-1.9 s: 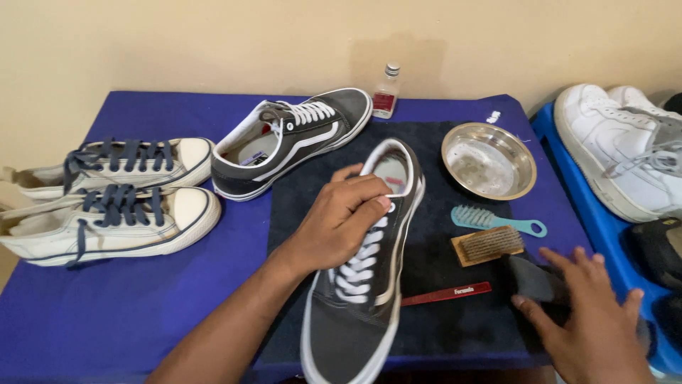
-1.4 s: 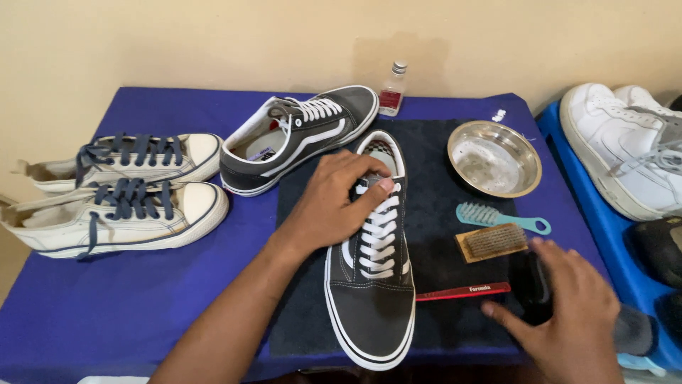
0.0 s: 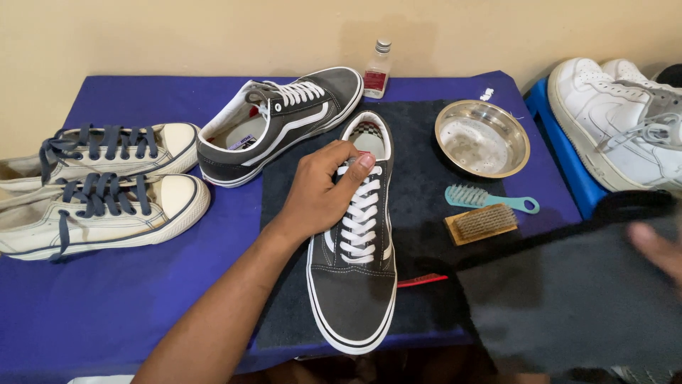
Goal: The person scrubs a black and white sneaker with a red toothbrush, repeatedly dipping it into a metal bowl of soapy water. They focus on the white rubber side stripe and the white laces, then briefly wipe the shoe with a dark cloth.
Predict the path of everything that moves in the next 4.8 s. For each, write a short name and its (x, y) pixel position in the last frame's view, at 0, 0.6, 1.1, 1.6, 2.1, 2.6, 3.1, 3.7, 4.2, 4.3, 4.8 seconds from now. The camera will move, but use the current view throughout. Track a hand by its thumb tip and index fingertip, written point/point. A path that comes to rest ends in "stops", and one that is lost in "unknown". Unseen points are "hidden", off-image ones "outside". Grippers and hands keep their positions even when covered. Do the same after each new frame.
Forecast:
black and white sneaker: (356, 230) (359, 232) (347, 228) (353, 224) (373, 233) stops
red toothbrush: (429, 279) (425, 281) (416, 303) (517, 236) (485, 136) (496, 161) (537, 155) (509, 178) (517, 176) (505, 179) (450, 179)
small dark cloth: (570, 301) (511, 295) stops
left hand: (370, 157)/(365, 173) (358, 158)/(367, 164) (347, 143)/(352, 162) (367, 150)/(365, 171) (393, 169)/(396, 173) (399, 165)/(395, 176) (377, 165)/(387, 172) (390, 172)/(390, 176) (402, 178)/(397, 178) (404, 176)/(400, 181) (395, 172)/(390, 183)
right hand: (608, 224)/(608, 235) (429, 291)/(416, 268) (437, 294)/(427, 300) (525, 249)/(515, 235) (507, 140)/(508, 138) (510, 172)/(497, 157) (543, 183)/(536, 160) (522, 203)/(518, 185) (528, 196)/(527, 183) (529, 197)/(526, 184) (471, 178)/(475, 181)

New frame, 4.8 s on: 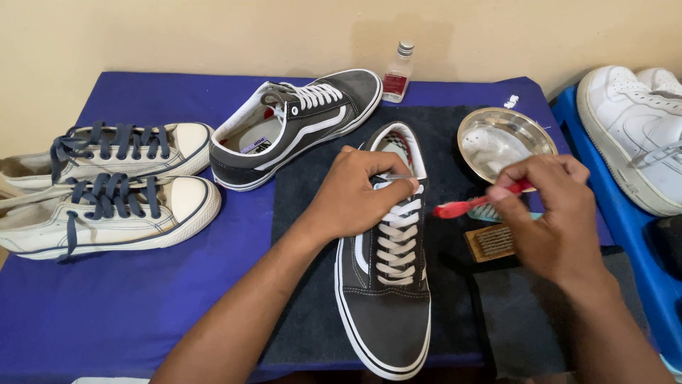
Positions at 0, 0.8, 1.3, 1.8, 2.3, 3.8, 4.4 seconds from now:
black and white sneaker: (390, 250) (413, 249) (413, 245) (411, 248) stops
red toothbrush: (486, 198) (489, 227) (465, 182) (454, 190) (457, 187) (473, 188) (455, 205)
left hand: (416, 181)/(409, 192) (418, 166)/(361, 177) (390, 202)/(401, 216) (382, 201)/(385, 219) (381, 199)/(391, 216) (381, 199)/(403, 210) (380, 199)/(401, 211)
right hand: (497, 190)/(500, 193) (483, 217)/(500, 221) (450, 175)/(473, 181) (425, 185)/(466, 185) (426, 184)/(465, 182) (421, 203)/(461, 200) (422, 209)/(456, 201)

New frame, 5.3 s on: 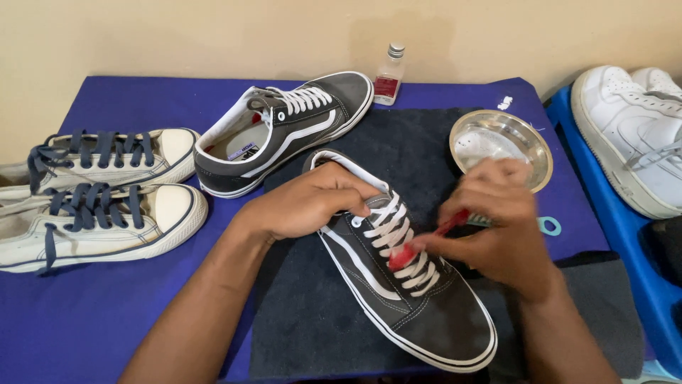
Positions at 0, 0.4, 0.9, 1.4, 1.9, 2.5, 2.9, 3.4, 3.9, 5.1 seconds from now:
red toothbrush: (447, 226) (466, 198) (455, 209) (437, 214) (446, 209) (425, 211) (447, 195) (422, 213) (431, 207) (497, 177)
left hand: (370, 211)/(384, 231) (370, 209)/(386, 229) (372, 208)/(382, 229) (372, 207)/(374, 228) (371, 208)/(381, 227) (363, 235)/(396, 200) (351, 244)/(399, 202) (342, 197)/(388, 196) (343, 194)/(389, 202) (350, 193)/(390, 201)
right hand: (413, 235)/(451, 226) (412, 218)/(452, 216) (410, 225)/(447, 215) (400, 215)/(440, 211) (407, 215)/(445, 211) (390, 208)/(433, 206) (401, 199)/(441, 200) (388, 215)/(431, 210) (394, 208)/(436, 209) (475, 175)/(494, 180)

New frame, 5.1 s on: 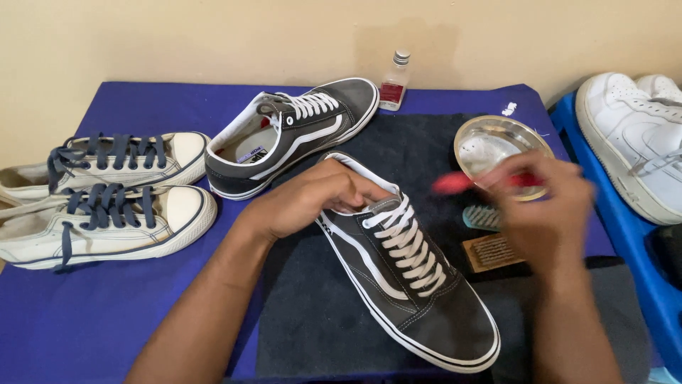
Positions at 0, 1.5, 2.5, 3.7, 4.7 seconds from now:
red toothbrush: (501, 182) (528, 172) (461, 228) (457, 238) (463, 242)
left hand: (356, 196)/(396, 204) (402, 202)/(377, 226) (409, 184)/(365, 205) stops
right hand: (480, 180)/(498, 185) (532, 183)/(532, 178) (419, 243)/(464, 234) (424, 257)/(461, 240) (424, 263)/(461, 249)

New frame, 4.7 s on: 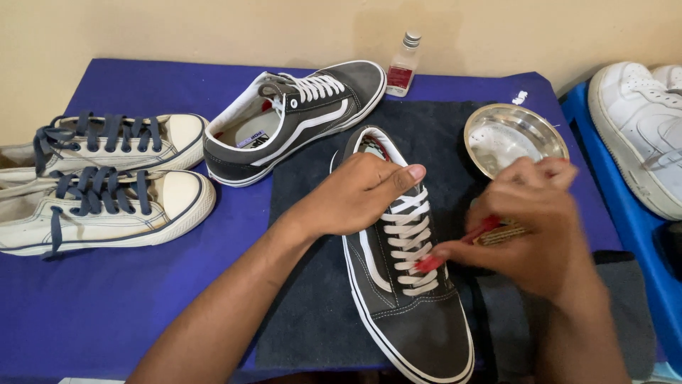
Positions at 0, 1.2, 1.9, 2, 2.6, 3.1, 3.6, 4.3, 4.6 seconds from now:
red toothbrush: (475, 234) (485, 272) (485, 289) (493, 282) (488, 280) (468, 277) (459, 270) (487, 251) (496, 242)
right hand: (433, 254)/(473, 240) (439, 277)/(492, 274) (431, 286)/(484, 295) (443, 277)/(487, 285) (436, 272)/(479, 286) (424, 263)/(462, 276) (414, 259)/(459, 268) (433, 239)/(479, 249) (434, 235)/(482, 243)

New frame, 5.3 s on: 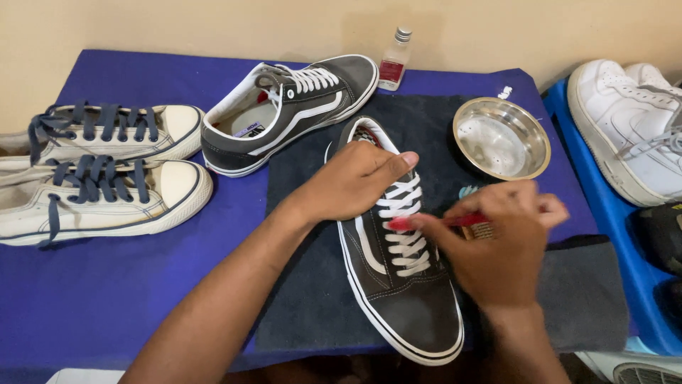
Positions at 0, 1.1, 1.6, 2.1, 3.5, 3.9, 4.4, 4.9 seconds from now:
red toothbrush: (461, 221) (469, 207) (469, 192) (460, 201) (480, 261) (529, 197) (510, 172) (523, 181)
left hand: (414, 157)/(366, 179) (408, 154)/(364, 179) (392, 126)/(373, 193) (390, 122)/(370, 188) (390, 127)/(372, 194) (396, 137)/(368, 195) (400, 143)/(374, 197) (406, 140)/(375, 184)
right hand: (417, 215)/(458, 224) (415, 198)/(456, 207) (427, 180)/(462, 194) (402, 193)/(446, 203) (433, 262)/(468, 266) (535, 209)/(535, 204) (522, 180)/(507, 163) (535, 197)/(528, 169)

